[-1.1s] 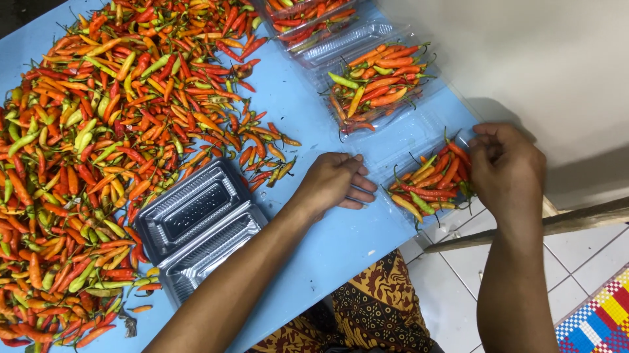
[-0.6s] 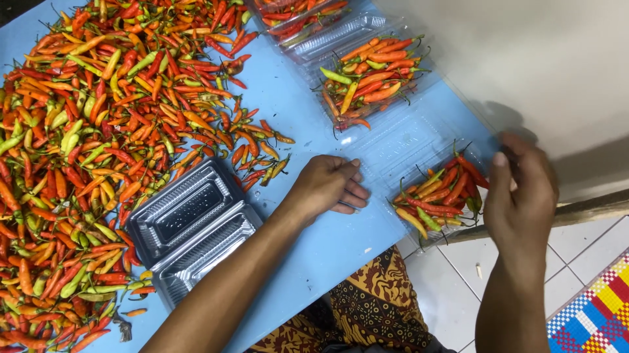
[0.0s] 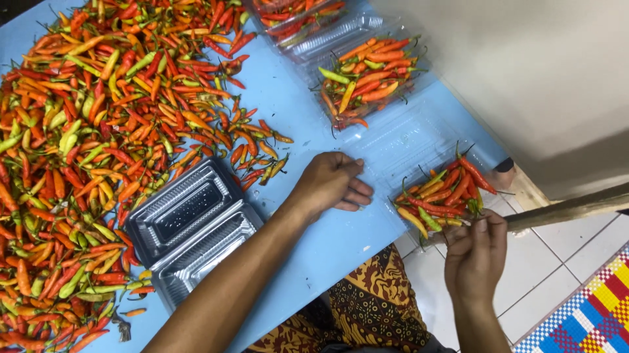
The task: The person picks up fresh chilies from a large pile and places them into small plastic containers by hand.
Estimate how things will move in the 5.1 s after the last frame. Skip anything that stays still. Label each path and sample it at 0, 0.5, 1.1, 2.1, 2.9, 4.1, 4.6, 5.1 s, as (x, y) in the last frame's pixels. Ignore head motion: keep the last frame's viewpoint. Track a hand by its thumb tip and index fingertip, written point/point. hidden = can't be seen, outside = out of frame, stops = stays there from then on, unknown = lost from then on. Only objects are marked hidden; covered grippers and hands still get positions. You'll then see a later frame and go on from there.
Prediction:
clear plastic container filled with chilies: (440, 195) (446, 197) (422, 166) (420, 167) (429, 176) (375, 55) stops
left hand: (365, 158)/(360, 173) (381, 169)/(370, 180) (361, 142)/(350, 166) (371, 157)/(360, 169) (382, 175)/(383, 182) (307, 49)/(309, 57) (305, 50)/(290, 42) (322, 66)/(307, 87)
right hand: (479, 220)/(479, 215) (489, 218)/(488, 221) (457, 185)/(457, 191) (471, 183)/(476, 188) (488, 160)/(486, 144) (445, 23)/(432, 10) (432, 19)/(434, 7) (440, 47)/(433, 39)

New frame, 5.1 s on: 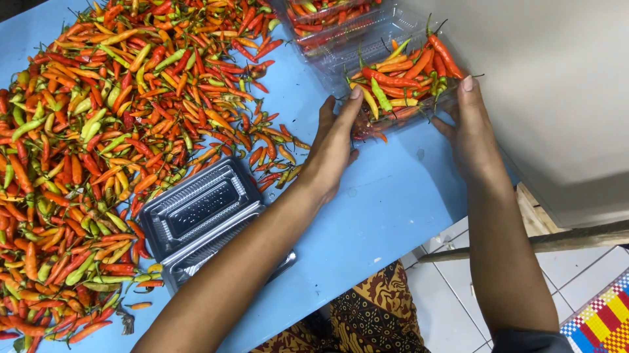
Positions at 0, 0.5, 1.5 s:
left hand: (364, 82)/(335, 100) (358, 90)/(336, 95) (203, 215)/(188, 153)
right hand: (469, 74)/(458, 66) (474, 73)/(453, 56) (430, 131)/(509, 74)

